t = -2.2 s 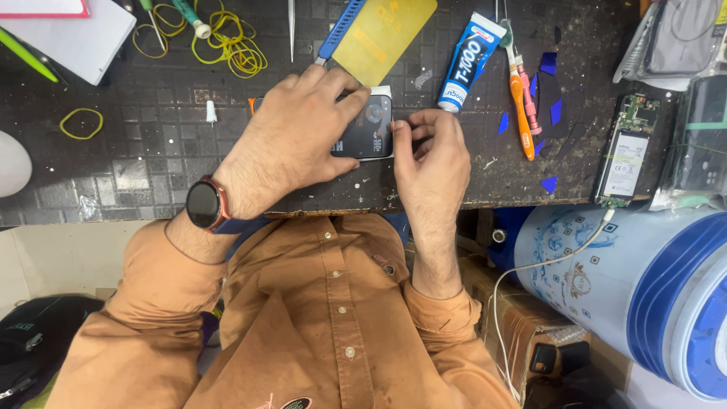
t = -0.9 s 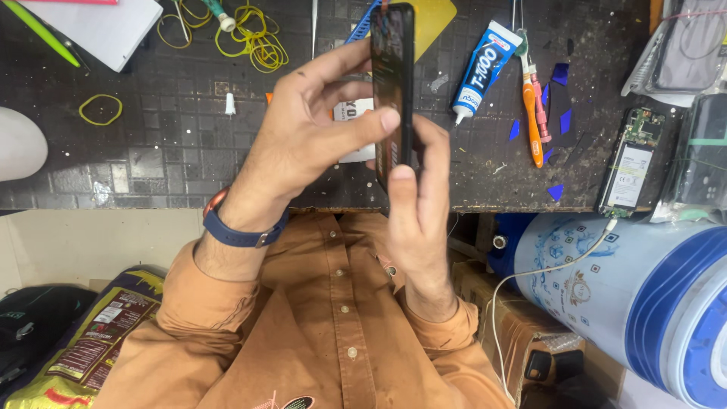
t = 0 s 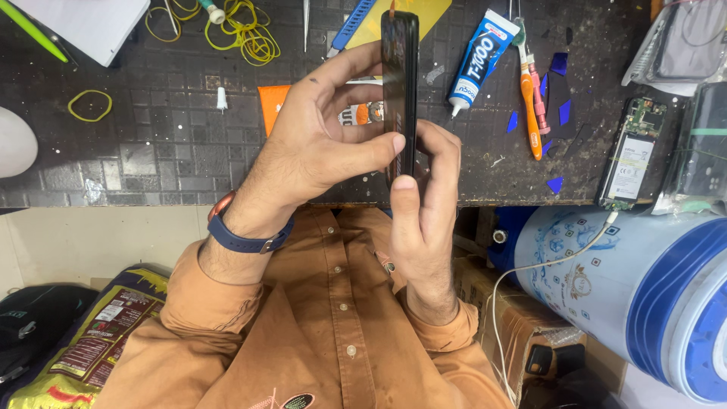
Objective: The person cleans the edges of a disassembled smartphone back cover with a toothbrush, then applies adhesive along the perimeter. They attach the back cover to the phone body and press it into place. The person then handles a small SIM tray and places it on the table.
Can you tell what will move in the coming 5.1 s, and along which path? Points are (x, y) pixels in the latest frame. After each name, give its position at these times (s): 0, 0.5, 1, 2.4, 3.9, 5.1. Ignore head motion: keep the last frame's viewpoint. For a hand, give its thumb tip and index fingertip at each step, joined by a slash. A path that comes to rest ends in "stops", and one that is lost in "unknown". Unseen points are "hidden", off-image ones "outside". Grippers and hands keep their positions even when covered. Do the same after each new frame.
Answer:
black smartphone with screen protector: (401, 98) (395, 102) (396, 103) (392, 104) (391, 98) (381, 88)
left hand: (395, 142)/(390, 48) (393, 147)/(392, 56) (394, 150)/(393, 54) (387, 140)/(381, 54) (381, 146)/(364, 28) (385, 122)/(353, 23)
right hand: (405, 174)/(416, 132) (397, 177)/(408, 134) (400, 181)/(409, 134) (398, 185)/(407, 137) (382, 186)/(398, 132) (393, 168)/(397, 124)

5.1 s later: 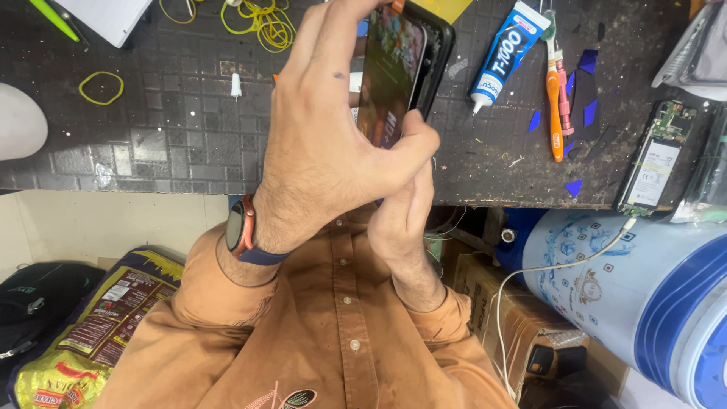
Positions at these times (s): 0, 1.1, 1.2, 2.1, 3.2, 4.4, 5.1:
black smartphone with screen protector: (400, 82) (400, 77) (399, 87) (392, 107) (391, 107) (390, 106) (384, 108)
left hand: (404, 119)/(377, 12) (409, 120)/(399, 29) (398, 129)/(395, 43) (383, 140)/(400, 65) (395, 142)/(417, 63) (386, 143)/(411, 54) (381, 143)/(403, 68)
right hand: (407, 166)/(413, 120) (376, 144)/(393, 105) (374, 142)/(398, 107) (386, 174)/(406, 140) (480, 138)/(491, 125) (486, 145)/(493, 137) (463, 121)/(473, 114)

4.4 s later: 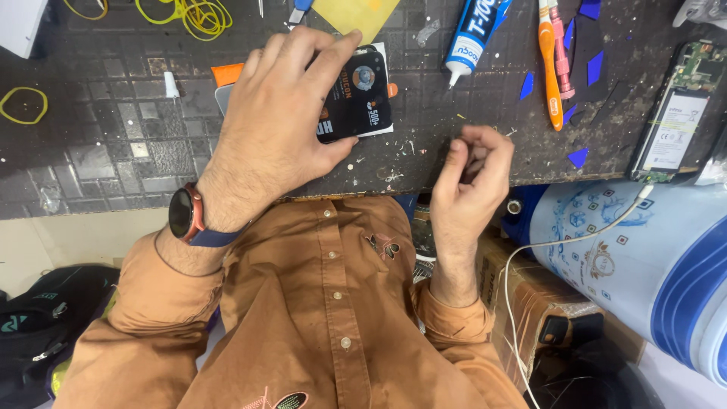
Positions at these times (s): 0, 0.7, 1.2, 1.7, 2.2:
black smartphone with screen protector: (341, 100) (334, 102) (289, 123) (273, 120) (291, 100)
orange and white packet: (227, 76) (227, 76) (337, 163) (323, 161) (331, 149)
left hand: (345, 141)/(353, 36) (340, 141)/(347, 54) (284, 157)/(327, 88) (280, 160)/(313, 76) (280, 141)/(279, 88)
right hand: (461, 131)/(468, 121) (428, 108)/(439, 98) (371, 123)/(373, 108) (356, 127)/(356, 116) (337, 126)/(338, 119)

